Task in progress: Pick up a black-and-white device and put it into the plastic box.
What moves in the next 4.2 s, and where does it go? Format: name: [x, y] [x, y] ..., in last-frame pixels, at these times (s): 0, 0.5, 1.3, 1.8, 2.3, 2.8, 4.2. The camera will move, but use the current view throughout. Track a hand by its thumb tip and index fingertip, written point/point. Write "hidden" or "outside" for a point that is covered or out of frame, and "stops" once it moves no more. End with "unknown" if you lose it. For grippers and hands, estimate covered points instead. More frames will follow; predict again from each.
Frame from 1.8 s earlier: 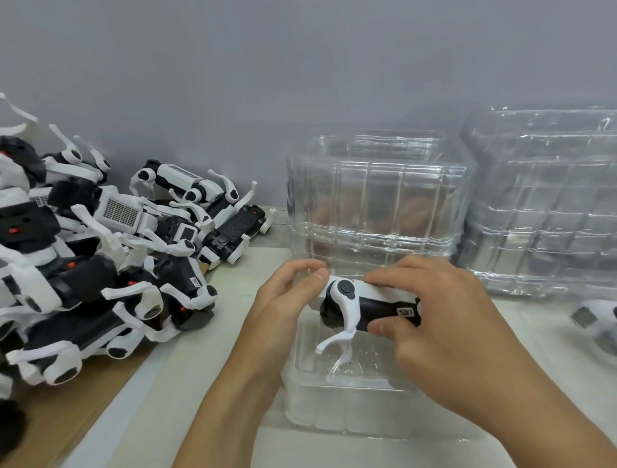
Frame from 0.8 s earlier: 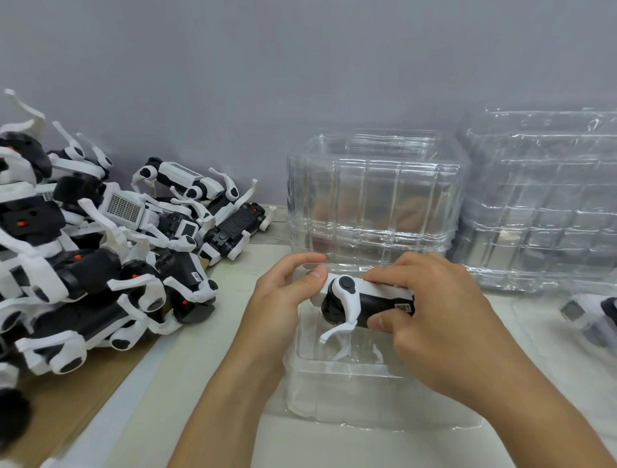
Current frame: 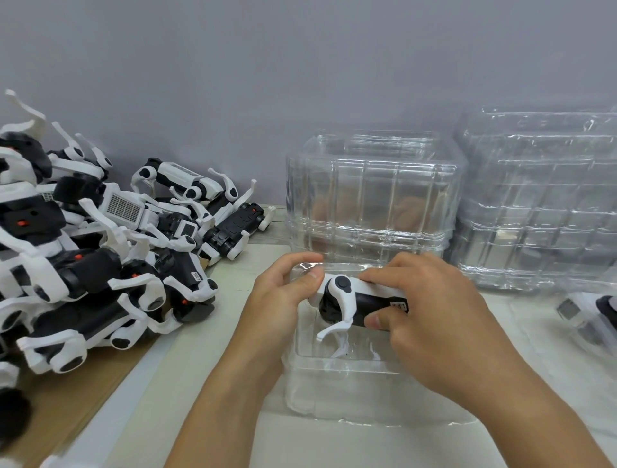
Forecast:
black-and-white robot dog toy: [365, 302] [365, 304] [363, 312] [363, 314] [358, 313] [347, 314] [379, 318]
clear plastic box: [368, 348] [369, 348] [369, 349] [369, 349] [374, 349] [372, 351] [382, 348]
left hand: [322, 272]/[332, 261] [320, 273]/[331, 260] [327, 300]/[331, 262] [324, 305]/[333, 261] [317, 304]/[329, 263] [324, 303]/[332, 259] [323, 304]/[333, 264]
right hand: [368, 311]/[360, 299] [369, 310]/[358, 299] [364, 313]/[362, 310] [367, 316]/[372, 297] [299, 312]/[331, 314] [300, 328]/[319, 317] [414, 309]/[418, 295]

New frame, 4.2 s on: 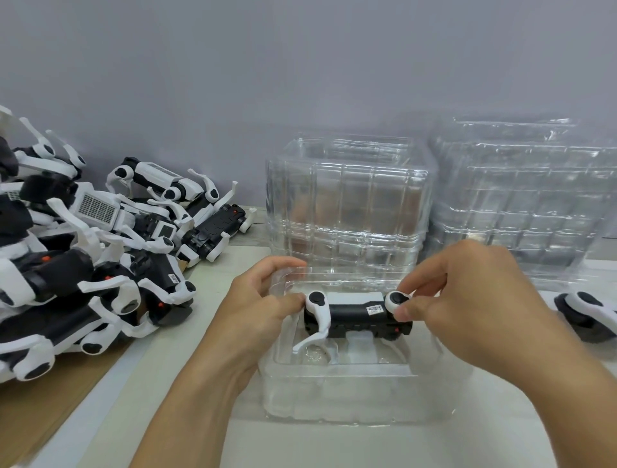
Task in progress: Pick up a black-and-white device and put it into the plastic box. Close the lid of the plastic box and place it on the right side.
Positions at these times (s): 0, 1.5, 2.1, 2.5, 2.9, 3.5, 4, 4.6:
black-and-white robot dog toy: [355, 317] [329, 313] [344, 314] [357, 320] [356, 321] [362, 321] [366, 323] [398, 280]
clear plastic box: [359, 347] [361, 348] [359, 347] [361, 349] [361, 349] [363, 350] [369, 353] [432, 299]
left hand: [302, 305]/[312, 265] [290, 274]/[311, 266] [287, 269]/[311, 264] [288, 268]/[312, 262] [288, 270]/[311, 265] [365, 277]/[352, 248] [425, 426]/[398, 284] [472, 415]/[441, 242]
right hand: [389, 308]/[393, 295] [281, 318]/[277, 275] [310, 299]/[293, 286] [378, 292]/[371, 285] [380, 291]/[376, 291] [389, 262]/[377, 265] [407, 249]/[393, 249] [458, 213]/[447, 183]

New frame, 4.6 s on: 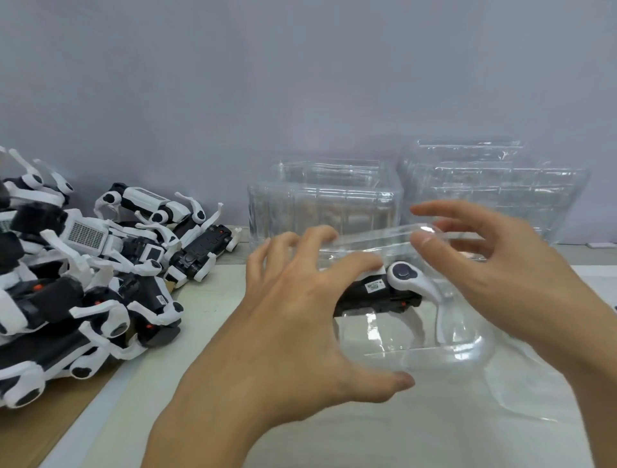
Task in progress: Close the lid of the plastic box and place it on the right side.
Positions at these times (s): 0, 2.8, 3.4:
black-and-white robot dog toy: [364, 293] [272, 226] [314, 258]
clear plastic box: [390, 309] [249, 236] [293, 267]
left hand: [427, 409]/[400, 258] [170, 211]/[251, 212] [238, 225]/[298, 225]
right hand: [413, 232]/[406, 204] [300, 270]/[302, 253] [330, 209]/[332, 175]

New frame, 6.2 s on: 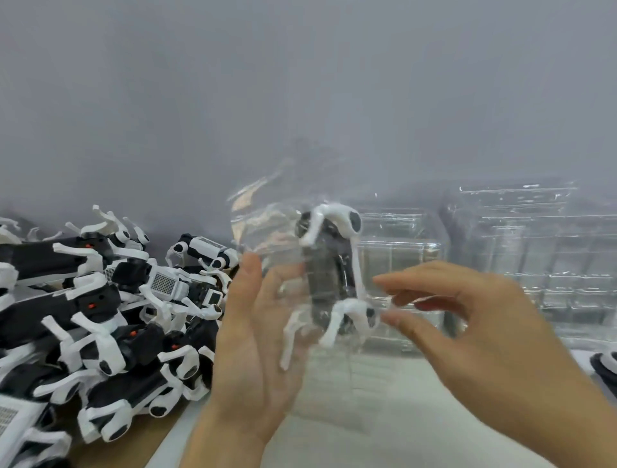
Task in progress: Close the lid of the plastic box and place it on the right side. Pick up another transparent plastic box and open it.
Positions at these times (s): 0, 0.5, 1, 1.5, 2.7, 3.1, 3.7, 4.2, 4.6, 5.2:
black-and-white robot dog toy: [333, 272] [387, 376] [429, 385] [514, 388] hidden hidden hidden hidden hidden hidden
clear plastic box: [316, 290] [398, 399] [434, 412] [532, 418] hidden hidden outside hidden hidden hidden
clear plastic box: hidden hidden hidden hidden hidden hidden hidden [557, 229] [549, 123] [376, 275]
left hand: [241, 161]/[320, 195] outside/[409, 351] [353, 317]/[340, 347] [390, 385]/[426, 375] unknown
right hand: [379, 316]/[366, 290] [410, 296]/[386, 288] [451, 341]/[439, 323] [368, 323]/[351, 309] [369, 272]/[343, 250] unknown

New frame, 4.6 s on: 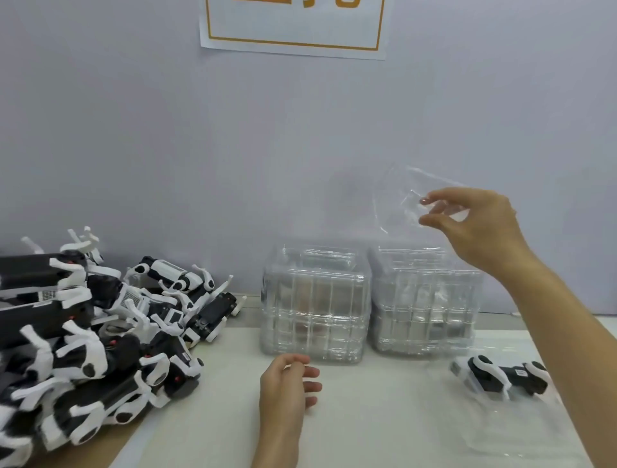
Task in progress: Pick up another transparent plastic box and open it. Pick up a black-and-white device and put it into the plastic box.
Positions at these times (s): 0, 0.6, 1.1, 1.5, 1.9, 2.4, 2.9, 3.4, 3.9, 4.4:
clear plastic box: [424, 207] [324, 293] [304, 383] [353, 394] stops
black-and-white robot dog toy: [174, 363] [174, 363] [174, 363] [174, 363] [171, 354] [210, 344] [242, 317] [321, 315] [313, 331] [345, 312]
left hand: [298, 370]/[310, 364] [226, 294]/[247, 283] [269, 331]/[282, 334] [251, 342]/[253, 343] [211, 373]/[209, 352] [208, 343]/[223, 332] [240, 292]/[226, 288] [349, 356]/[340, 325] [257, 289]/[265, 277] [268, 299]/[282, 295]
right hand: [416, 215]/[420, 206] [284, 368]/[279, 340] [264, 440]/[262, 391] [313, 421]/[321, 391] [317, 376]/[321, 367] [317, 366]/[317, 356] [315, 320]/[300, 333] [316, 316]/[301, 327] [319, 334]/[298, 333] [338, 330]/[339, 306]

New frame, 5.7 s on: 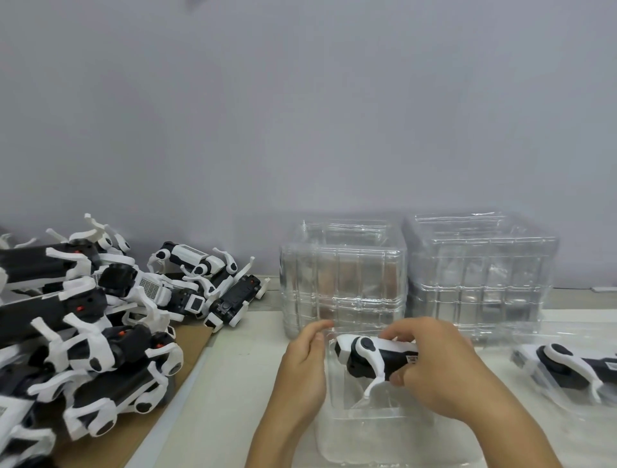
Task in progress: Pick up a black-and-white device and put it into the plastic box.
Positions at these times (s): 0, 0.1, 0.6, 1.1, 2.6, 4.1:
black-and-white robot dog toy: [384, 359] [384, 359] [374, 355] [375, 357] [371, 369] [362, 372]
left hand: [318, 328]/[338, 317] [327, 326]/[340, 320] [334, 327]/[337, 323] [335, 330]/[333, 324] [329, 355]/[330, 325] [327, 356]/[329, 326]
right hand: [393, 377]/[370, 349] [391, 376]/[368, 348] [368, 369]/[354, 342] [373, 367]/[354, 348] [366, 372]/[349, 339] [336, 365]/[332, 350]

